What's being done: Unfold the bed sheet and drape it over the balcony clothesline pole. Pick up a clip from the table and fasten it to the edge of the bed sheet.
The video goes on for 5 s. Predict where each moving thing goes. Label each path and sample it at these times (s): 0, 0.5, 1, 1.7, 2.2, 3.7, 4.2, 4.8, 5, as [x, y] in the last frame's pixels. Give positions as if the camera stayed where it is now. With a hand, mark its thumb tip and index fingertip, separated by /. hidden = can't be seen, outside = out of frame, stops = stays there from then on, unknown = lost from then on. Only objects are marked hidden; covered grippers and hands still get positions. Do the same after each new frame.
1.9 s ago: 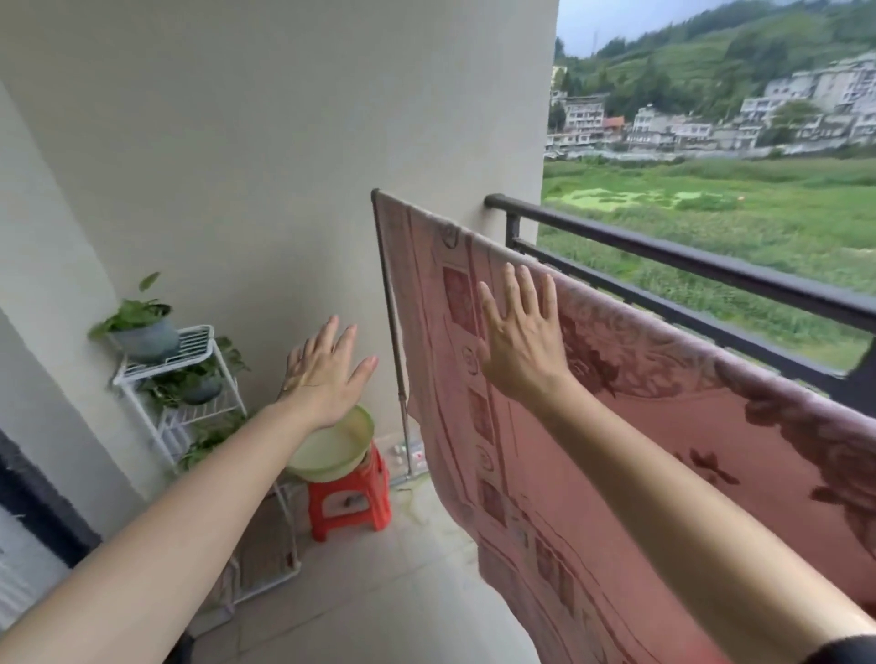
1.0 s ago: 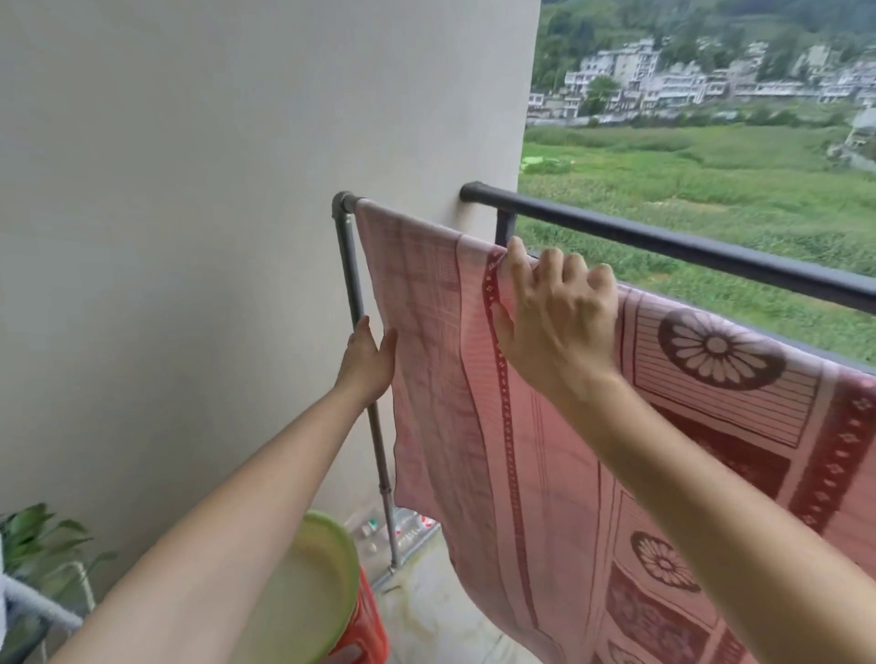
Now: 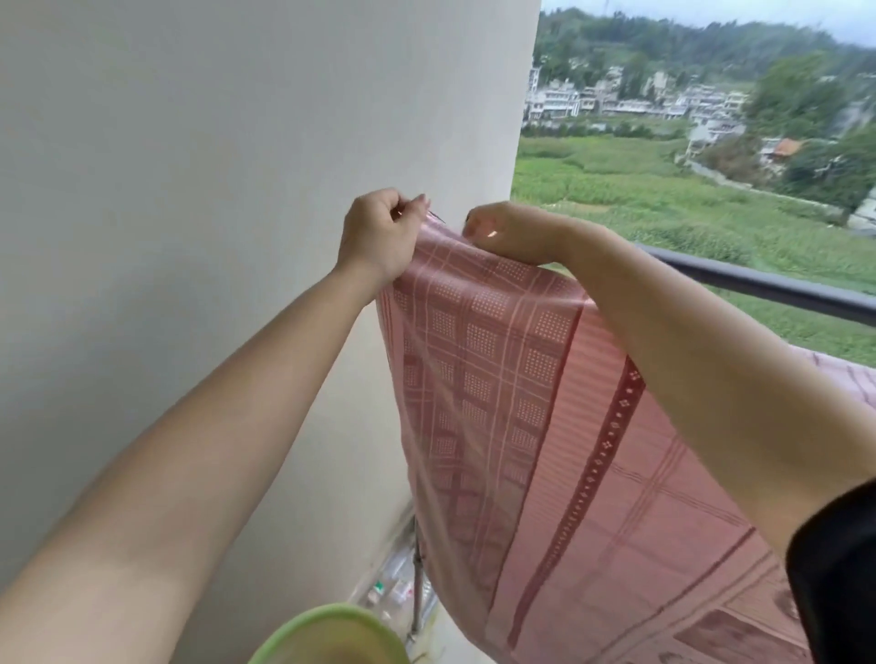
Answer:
pink patterned bed sheet: [589, 465] [602, 464] [634, 489] [784, 593] outside stops
left hand: [424, 195]/[409, 231] [423, 230]/[412, 254] [411, 270]/[424, 309] [509, 253]/[491, 273] outside unknown
right hand: [469, 242]/[468, 251] [472, 244]/[503, 275] [490, 280]/[531, 282] [668, 340]/[728, 346] outside unknown

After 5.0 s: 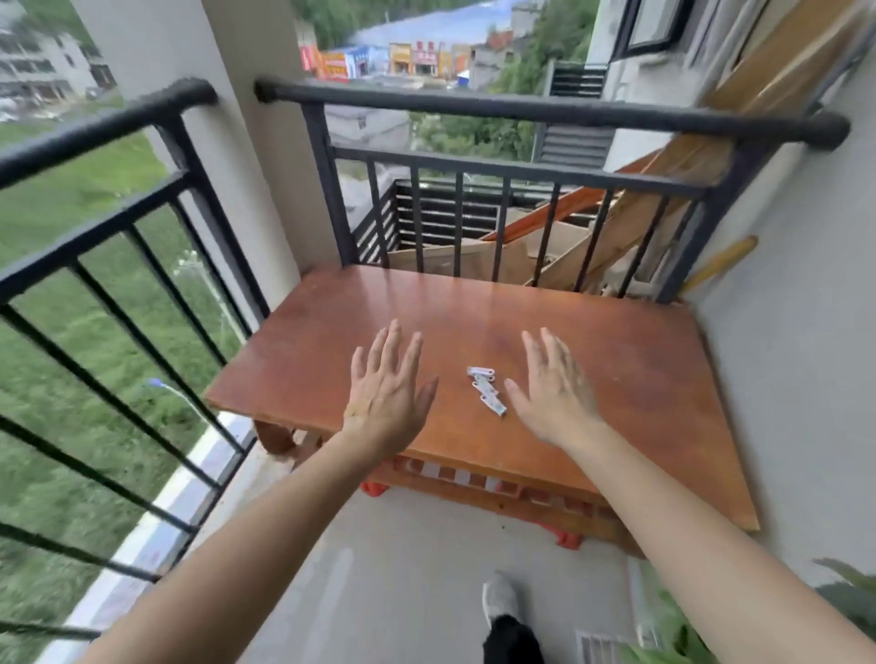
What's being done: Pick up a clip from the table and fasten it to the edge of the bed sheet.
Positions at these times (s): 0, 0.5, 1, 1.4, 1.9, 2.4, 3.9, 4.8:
gray plastic clip: [494, 404] [488, 391] [488, 412] [447, 413] [204, 503] outside outside outside
left hand: [435, 375]/[417, 332] [448, 422]/[429, 412] [423, 435]/[408, 428] [358, 455]/[337, 438] [147, 576]/[94, 553] outside outside [356, 403]/[330, 394]
right hand: [509, 376]/[532, 329] [491, 393]/[491, 389] [487, 410]/[482, 393] [444, 413]/[445, 409] [209, 494]/[211, 476] outside outside [452, 391]/[447, 361]

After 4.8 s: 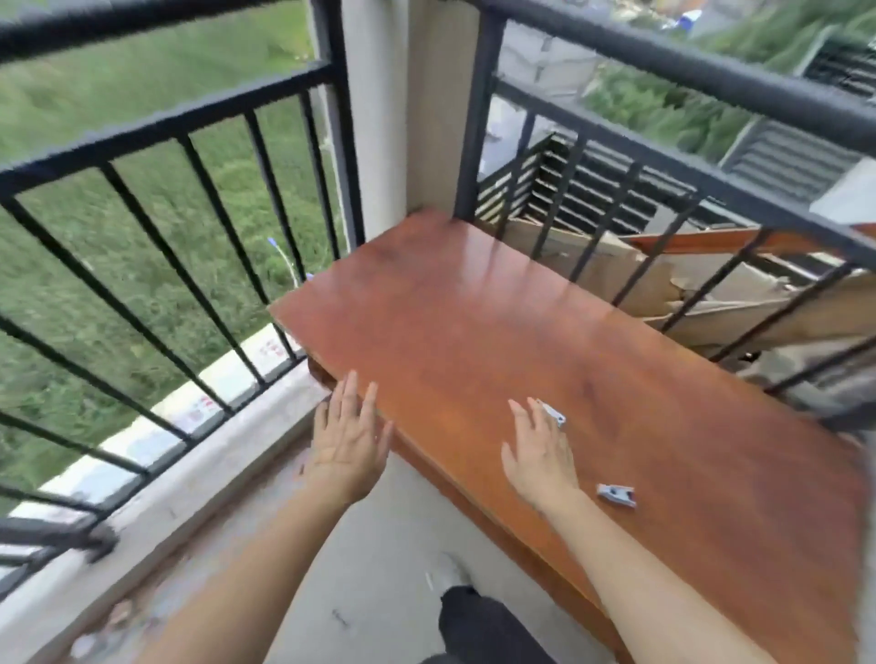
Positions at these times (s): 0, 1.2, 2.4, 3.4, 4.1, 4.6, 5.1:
gray plastic clip: hidden [353, 454] outside outside outside stops
left hand: [392, 419]/[371, 389] [324, 457]/[336, 468] outside outside outside [269, 468]/[246, 428] [507, 455]/[496, 423]
right hand: [507, 443]/[517, 403] [363, 444]/[359, 443] outside outside outside/[45, 642] [392, 441]/[394, 408] [621, 501]/[624, 451]

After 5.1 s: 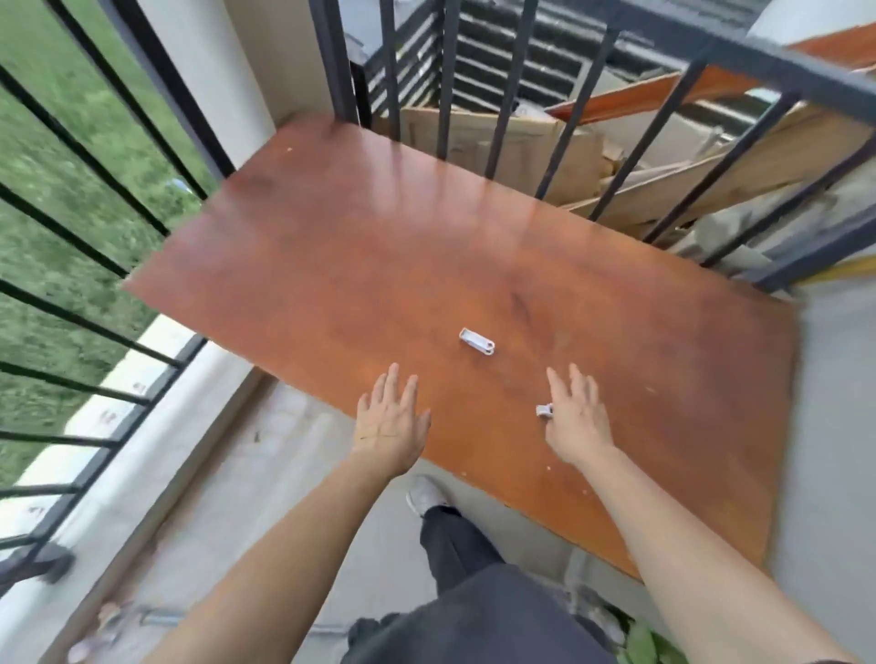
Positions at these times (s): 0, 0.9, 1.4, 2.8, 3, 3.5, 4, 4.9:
gray plastic clip: [545, 411] [162, 555] hidden hidden hidden hidden hidden hidden
left hand: [427, 407]/[412, 373] outside unknown
right hand: [557, 422]/[556, 369] [172, 560]/[164, 542] unknown

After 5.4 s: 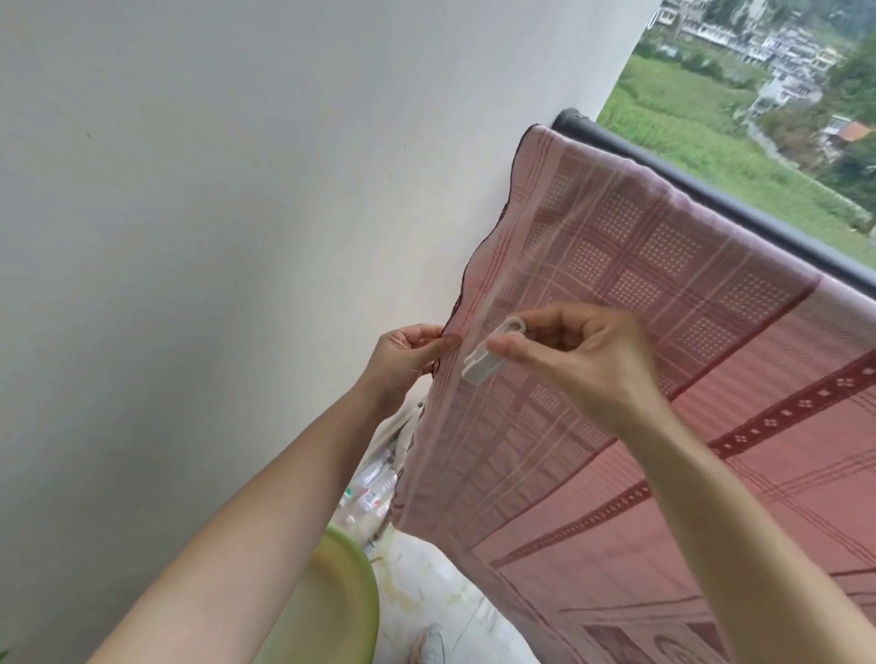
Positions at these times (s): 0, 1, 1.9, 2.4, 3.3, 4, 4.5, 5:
gray plastic clip: [491, 352] [465, 301] stops
left hand: [457, 340]/[457, 339] [455, 335]/[457, 336] [489, 502]/[469, 452] outside unknown
right hand: [493, 345]/[503, 333] [426, 296]/[455, 281] [606, 548]/[644, 494] outside unknown

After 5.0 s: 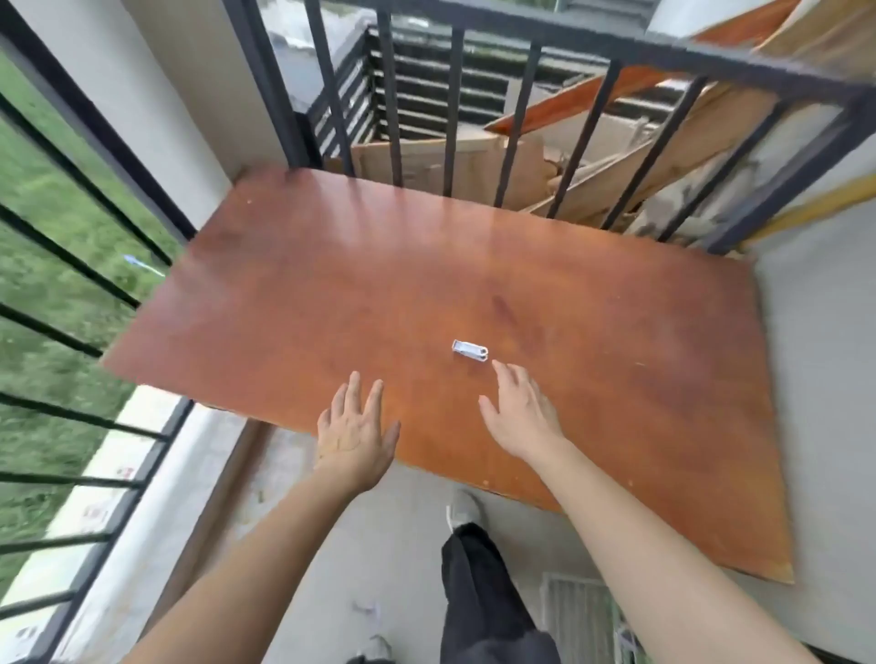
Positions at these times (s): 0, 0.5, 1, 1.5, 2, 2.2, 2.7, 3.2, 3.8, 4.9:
gray plastic clip: [469, 350] [448, 349] [297, 428] outside hidden hidden hidden hidden hidden hidden
left hand: [396, 414]/[376, 376] [394, 431]/[381, 401] [253, 519]/[220, 512] unknown
right hand: [484, 394]/[498, 359] [452, 353]/[455, 350] [305, 445]/[302, 420] outside unknown

